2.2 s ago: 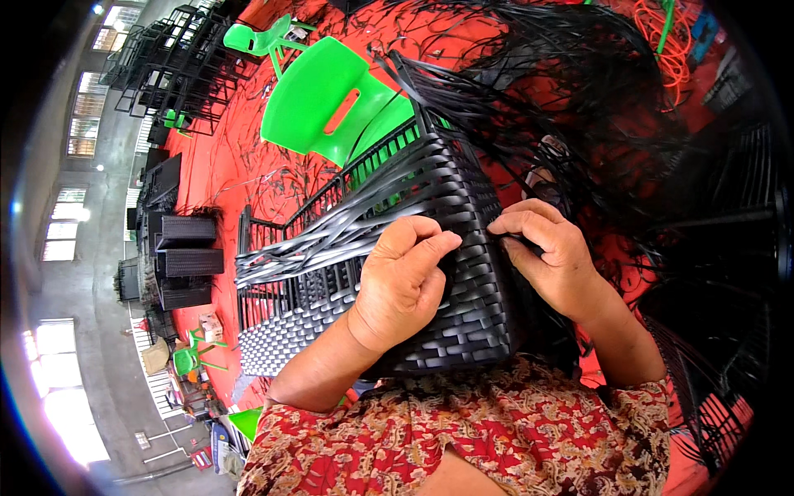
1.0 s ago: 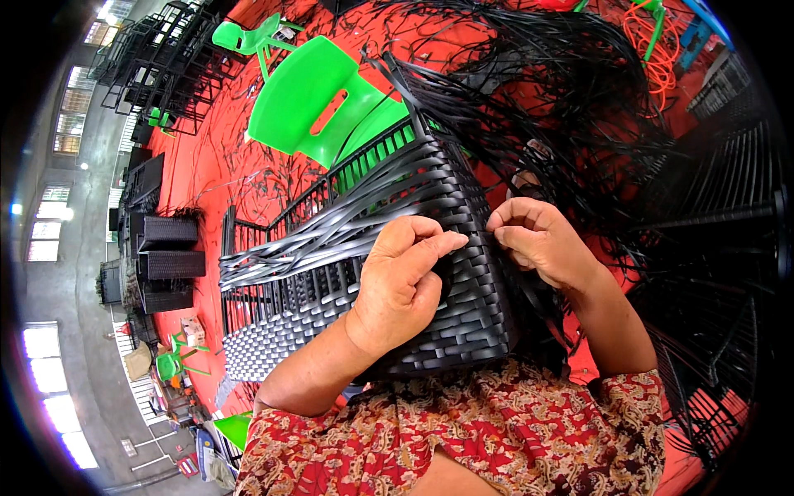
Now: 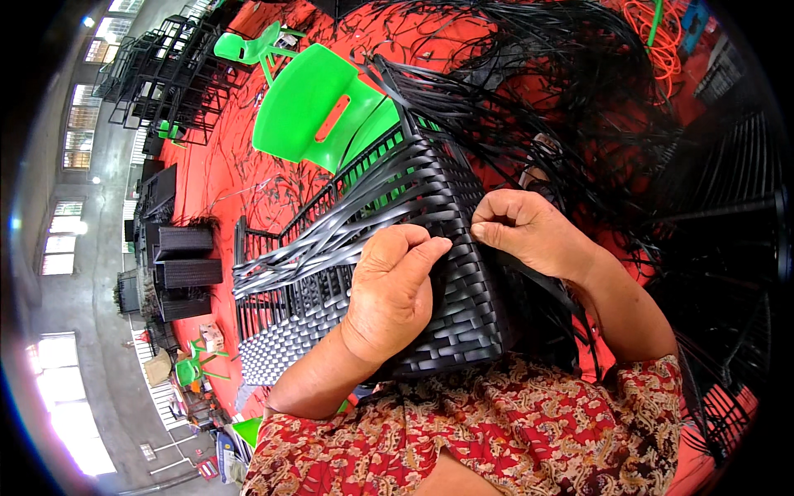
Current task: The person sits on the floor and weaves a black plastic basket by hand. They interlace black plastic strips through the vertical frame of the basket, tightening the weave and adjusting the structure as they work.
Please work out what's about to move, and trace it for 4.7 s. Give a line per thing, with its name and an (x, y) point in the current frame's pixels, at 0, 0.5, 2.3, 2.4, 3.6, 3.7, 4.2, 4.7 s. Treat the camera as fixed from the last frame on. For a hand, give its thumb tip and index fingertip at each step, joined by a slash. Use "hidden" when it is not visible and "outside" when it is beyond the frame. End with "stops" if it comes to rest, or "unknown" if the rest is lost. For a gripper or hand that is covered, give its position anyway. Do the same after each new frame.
black woven plastic basket: (391, 267) (385, 270) (381, 268) (385, 267) (387, 262) (389, 258) (395, 250) (389, 255)
black plastic weaving strip: (471, 236) (463, 237) (458, 182) (461, 181) (437, 177) (433, 177) (448, 177) (430, 179)
left hand: (405, 268)/(445, 243) (408, 268)/(444, 240) (431, 236)/(433, 225) (433, 223)/(436, 211) (436, 185)/(436, 186) (431, 184)/(430, 186) (441, 190)/(443, 187) (428, 183)/(430, 181)
right hand: (475, 229)/(477, 234) (480, 234)/(488, 233) (472, 175)/(489, 183) (481, 174)/(497, 180) (442, 174)/(449, 167) (439, 176)/(447, 168) (457, 175)/(467, 168) (430, 173)/(437, 167)

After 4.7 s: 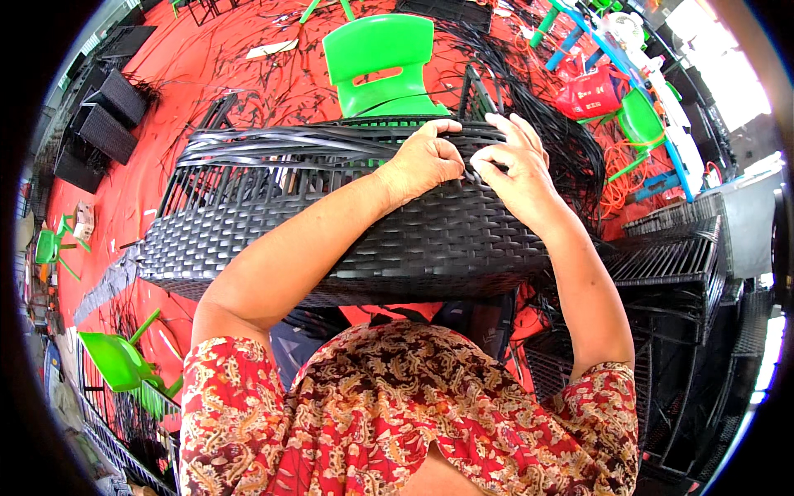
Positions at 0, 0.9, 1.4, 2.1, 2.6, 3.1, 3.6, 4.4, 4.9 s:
black woven plastic basket: (378, 217) (366, 215) (356, 215) (355, 213) (358, 215) (415, 189) (475, 192) (482, 195) (482, 195)
black plastic weaving strip: (469, 172) (449, 174) (417, 174) (400, 171) (385, 178) (347, 174) (486, 239) (417, 233) (472, 215)
left hand: (464, 175)/(464, 174) (439, 178)/(438, 176) (393, 184)/(394, 179) (386, 168)/(383, 170) (362, 187)/(365, 180) (348, 178)/(352, 176) (298, 179)/(299, 175) (224, 208)/(232, 192) (235, 200)/(239, 192)
right hand: (478, 167)/(483, 166) (455, 170)/(459, 162) (430, 174)/(438, 174) (408, 162)/(410, 154) (399, 177)/(412, 176) (439, 213)/(442, 193) (509, 291)/(503, 259) (565, 293)/(565, 269) (544, 214)/(538, 222)

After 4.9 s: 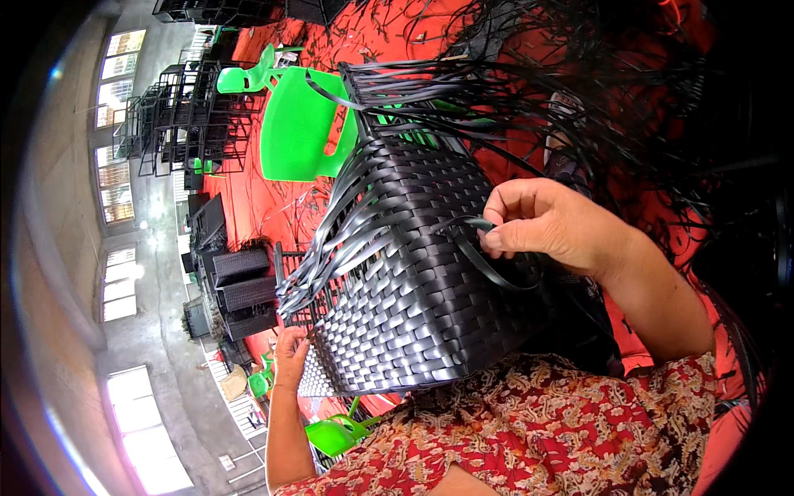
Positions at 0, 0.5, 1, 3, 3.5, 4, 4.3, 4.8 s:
black woven plastic basket: (397, 270) (397, 270) (397, 270) (388, 283) (340, 320) (383, 270) (373, 268) (376, 272)
black plastic weaving strip: (475, 227) (497, 206) (490, 196) (298, 371) (326, 365) hidden hidden hidden
left hand: (306, 342)/(305, 337) (302, 339)/(301, 335) (300, 342)/(298, 340) (300, 371)/(298, 374) (306, 356)/(305, 354) (312, 357)/(314, 359) (307, 368)/(308, 370) (296, 375)/(298, 377)
right hand: (485, 234)/(495, 242) (539, 240)/(491, 195) (524, 161)/(507, 140) (433, 383)/(427, 372) (437, 289)/(441, 297) (390, 386)/(376, 307) (383, 403)/(367, 328) (416, 384)/(404, 311)

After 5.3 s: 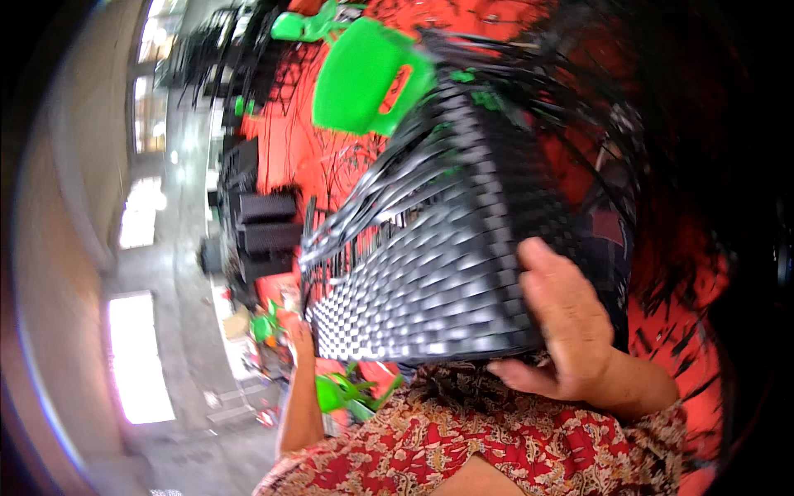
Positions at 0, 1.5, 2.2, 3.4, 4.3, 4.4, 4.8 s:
black woven plastic basket: (434, 242) (390, 282) (390, 282) (381, 284) (405, 265) (403, 267) (386, 274)
black plastic weaving strip: hidden (287, 248) (324, 232) (356, 246) (389, 233) (385, 233) (348, 237)
left hand: (303, 322)/(301, 325) (287, 266)/(300, 266) (309, 231)/(327, 238) (359, 238)/(363, 235) (393, 241)/(395, 235) (390, 242)/(391, 236) (354, 247)/(357, 243)
right hand: (502, 356)/(528, 273) (374, 77)/(349, 45) (331, 239)/(349, 235) (342, 254)/(354, 247) (384, 234)/(390, 232) (383, 234)/(387, 230) (351, 245)/(354, 237)

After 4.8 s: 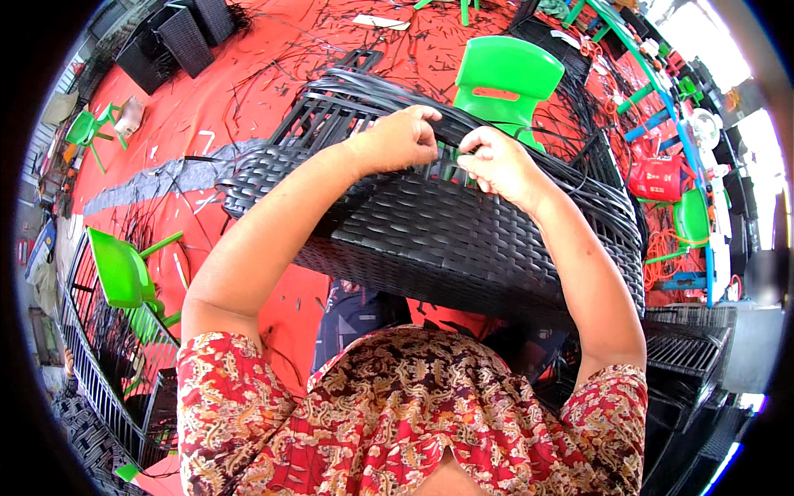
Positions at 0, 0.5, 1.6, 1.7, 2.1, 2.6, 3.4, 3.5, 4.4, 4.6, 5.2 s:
black woven plastic basket: (440, 208) (432, 207) (414, 199) (410, 198) (403, 196) (401, 192) (389, 192) (388, 191) (379, 190) (370, 185) (365, 185)
black plastic weaving strip: (448, 149) (444, 174) (401, 139) (385, 129) (380, 143) (383, 159) (354, 153) (353, 153) (325, 144) (318, 127) (298, 137)
left hand: (434, 158)/(429, 155) (434, 179)/(431, 178) (398, 146)/(395, 151) (381, 132)/(380, 137) (357, 143)/(357, 138) (373, 162)/(374, 162) (343, 158)/(348, 151) (343, 156)/(345, 155) (315, 153)/(318, 151) (309, 132)/(310, 137) (284, 142)/(284, 143)
right hand: (462, 162)/(464, 159) (449, 176)/(460, 173) (408, 145)/(408, 141) (390, 144)/(392, 147) (397, 149)/(402, 150) (390, 160)/(399, 162) (362, 149)/(367, 150) (358, 148)/(364, 150) (330, 143)/(334, 137) (322, 125)/(330, 119) (306, 127)/(310, 130)

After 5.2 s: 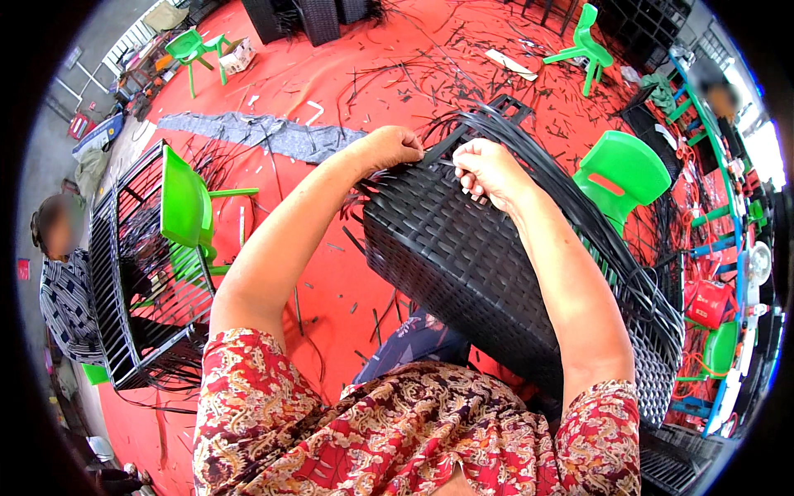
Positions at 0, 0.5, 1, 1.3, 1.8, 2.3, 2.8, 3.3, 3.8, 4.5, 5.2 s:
black woven plastic basket: (511, 248) (513, 243) (516, 252) (516, 252) (578, 294) (605, 322) (596, 319) (622, 335) (622, 335) (622, 335) (590, 313)
black plastic weaving strip: (440, 161) (430, 161) (319, 160) (301, 141) hidden hidden hidden hidden hidden hidden hidden
black plastic weaving strip: hidden hidden hidden hidden hidden hidden hidden hidden (646, 317) (680, 345) (712, 359)
left hand: (422, 159)/(420, 159) (424, 156)/(423, 158) (275, 140)/(270, 140) (267, 132)/(265, 119) (528, 248)/(536, 231) (532, 248)/(543, 236) (630, 317)/(638, 310) (587, 239)/(574, 240) (623, 229)/(613, 233) (645, 352)/(641, 346) (656, 336)/(667, 329)
right hand: (456, 158)/(458, 162) (441, 166)/(443, 166) (543, 168)/(539, 159) (681, 287)/(677, 281) (597, 337)/(617, 314) (665, 349)/(670, 342) (657, 352)/(662, 347) (718, 389)/(719, 382) (639, 403)/(660, 383) (693, 406)/(708, 393) (719, 417)/(715, 419)

